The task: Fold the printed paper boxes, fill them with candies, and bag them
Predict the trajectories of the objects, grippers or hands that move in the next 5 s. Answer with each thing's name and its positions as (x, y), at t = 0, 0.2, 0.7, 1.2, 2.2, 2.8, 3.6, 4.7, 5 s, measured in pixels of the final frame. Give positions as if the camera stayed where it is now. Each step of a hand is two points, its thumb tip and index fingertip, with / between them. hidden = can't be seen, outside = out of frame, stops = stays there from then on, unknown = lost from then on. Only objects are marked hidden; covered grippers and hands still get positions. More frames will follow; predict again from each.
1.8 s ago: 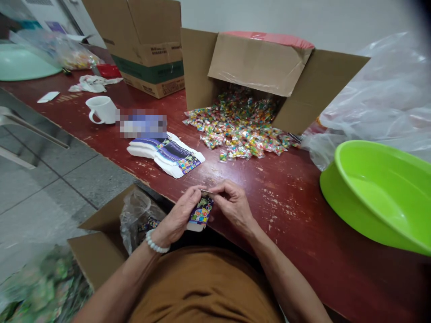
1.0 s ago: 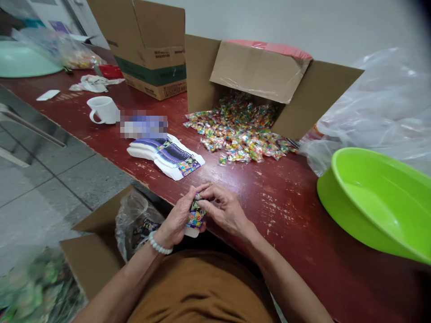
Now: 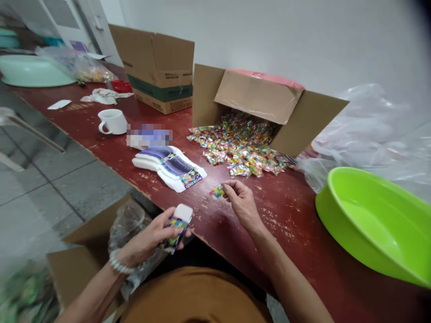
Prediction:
printed purple paper box: (176, 229) (191, 229) (194, 231) (191, 236) (121, 234) hidden hidden hidden hidden
printed purple paper box: (182, 171) (182, 171) (182, 171) (182, 171) (182, 171) (184, 173) (190, 230) (202, 212) (200, 221)
small clear candy packet: (217, 191) (207, 204) hidden hidden hidden hidden hidden hidden hidden
left hand: (185, 231)/(188, 224) (200, 232)/(202, 220) (195, 209)/(205, 219) (189, 203)/(207, 207) (123, 215)/(126, 209) (189, 187)/(180, 171) (190, 228)/(208, 235) (203, 212)/(196, 196) (201, 208)/(201, 205)
right hand: (223, 185)/(219, 189) (215, 198)/(212, 199) (210, 209)/(210, 201) (200, 220)/(197, 225) (201, 223)/(202, 208) (196, 178)/(204, 174) (201, 200)/(201, 201) (208, 200)/(208, 196) (209, 204)/(210, 198)

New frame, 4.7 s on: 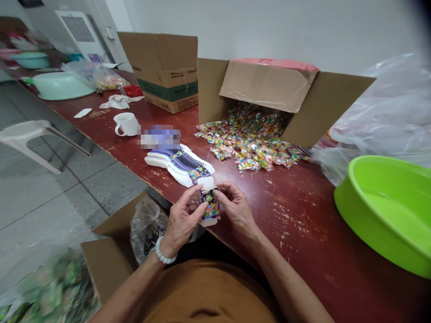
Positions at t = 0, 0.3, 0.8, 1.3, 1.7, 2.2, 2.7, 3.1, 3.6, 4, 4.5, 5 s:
printed purple paper box: (209, 204) (207, 212) (202, 216) (205, 211) (207, 213) (206, 213) (200, 246) (181, 241) (201, 209) (210, 210) (204, 213) (205, 223)
small clear candy packet: hidden hidden hidden hidden hidden hidden hidden hidden (252, 172) (219, 189) hidden hidden
left hand: (210, 204)/(203, 189) (208, 200)/(208, 197) (202, 191)/(213, 192) (202, 188)/(215, 191) (207, 189)/(218, 189) (207, 186)/(215, 186) (202, 229)/(201, 225) (180, 248)/(186, 241) (213, 211)/(211, 202) (225, 216)/(222, 199) (204, 194)/(217, 205) (209, 196)/(219, 209)
right hand: (215, 192)/(215, 188) (215, 196)/(216, 191) (211, 198)/(208, 203) (207, 193)/(210, 196) (211, 196)/(213, 200) (211, 199)/(206, 198) (235, 175)/(235, 169) (239, 180)/(237, 176) (248, 176)/(244, 171) (221, 183)/(224, 181) (225, 189)/(222, 183) (211, 203)/(212, 206)

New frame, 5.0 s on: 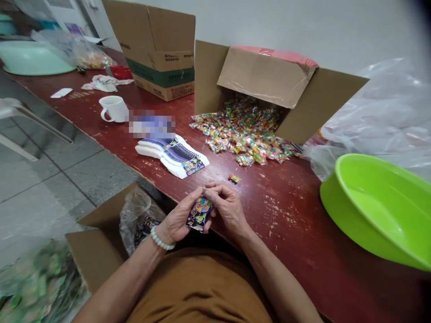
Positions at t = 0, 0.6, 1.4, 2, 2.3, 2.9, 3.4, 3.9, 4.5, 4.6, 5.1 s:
printed purple paper box: (184, 158) (184, 158) (184, 158) (187, 160) (192, 169) (196, 204) (203, 186) (200, 202) (198, 211) (196, 211) (200, 207)
left hand: (203, 188)/(213, 200) (197, 184)/(213, 184) unknown
right hand: (206, 195)/(206, 197) (205, 194)/(204, 199) (190, 196)/(197, 169) (197, 166)/(206, 162) (210, 162)/(211, 165) (208, 180)/(204, 174) (207, 183)/(206, 185) (209, 184)/(211, 187) (206, 192)/(203, 194) (204, 193)/(202, 196) (204, 188)/(208, 193)

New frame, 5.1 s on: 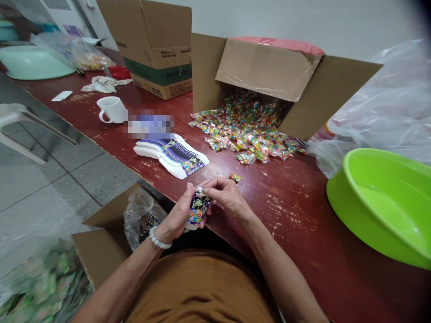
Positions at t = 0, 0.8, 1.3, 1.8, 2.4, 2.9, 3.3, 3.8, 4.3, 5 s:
printed purple paper box: (198, 209) (195, 211) (199, 191) (212, 215) (215, 206) (213, 208) (208, 213) (200, 210) hidden hidden
small clear candy packet: (235, 178) (235, 178) (215, 203) (222, 197) (224, 197) hidden hidden hidden hidden hidden
left hand: (193, 183)/(213, 184) (204, 190)/(198, 181) (197, 183)/(192, 169) (215, 228)/(221, 214) (216, 220)/(223, 201) (212, 190)/(223, 198) (208, 184)/(225, 191) (205, 186)/(216, 186) unknown
right hand: (201, 190)/(206, 194) (233, 177)/(236, 174) (216, 204)/(215, 200) (224, 187)/(219, 186) (223, 191)/(221, 194) (223, 192)/(225, 182) (215, 199)/(211, 200) (203, 205)/(205, 200) (213, 198)/(219, 181) (213, 202)/(211, 195)

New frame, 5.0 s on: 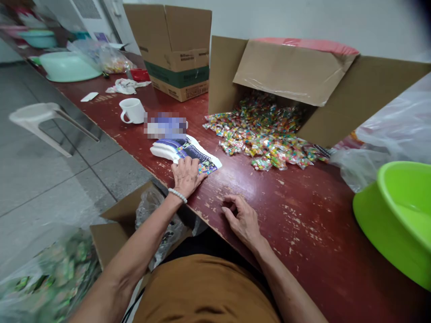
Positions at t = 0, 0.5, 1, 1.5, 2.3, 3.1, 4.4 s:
printed purple paper box: (201, 161) (217, 191) (215, 223) (223, 204) (223, 224) (220, 218) (223, 233)
left hand: (208, 174)/(198, 165) (214, 190)/(205, 190) (224, 239)/(228, 236) (228, 210)/(222, 197) (227, 211)/(221, 203) (221, 193)/(234, 198) (226, 226)/(225, 214)
right hand: (226, 208)/(225, 201) (233, 195)/(235, 185) (219, 215)/(224, 185) (228, 197)/(228, 200) (230, 201)/(231, 200) (229, 202)/(227, 202) (254, 168)/(255, 160)

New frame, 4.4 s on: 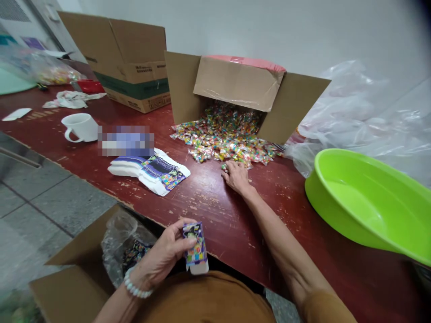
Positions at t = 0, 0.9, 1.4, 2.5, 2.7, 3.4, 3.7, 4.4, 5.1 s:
printed purple paper box: (195, 247) (187, 233) (186, 238) (150, 230) hidden hidden hidden hidden hidden
printed purple paper box: (164, 172) (164, 172) (164, 172) (164, 172) (164, 172) (169, 173) (169, 175) (182, 231) (191, 217)
small clear candy packet: (226, 167) (197, 220) hidden hidden hidden hidden hidden hidden hidden
left hand: (197, 238)/(197, 226) (194, 237)/(197, 223) (187, 216)/(197, 217) (145, 211)/(158, 204) unknown
right hand: (224, 173)/(224, 165) (193, 214)/(196, 213) (190, 219)/(188, 212) (184, 231)/(183, 212) (195, 220)/(195, 207) (197, 218)/(194, 214) (199, 210)/(199, 202) (184, 227)/(186, 196) (198, 207)/(202, 193)

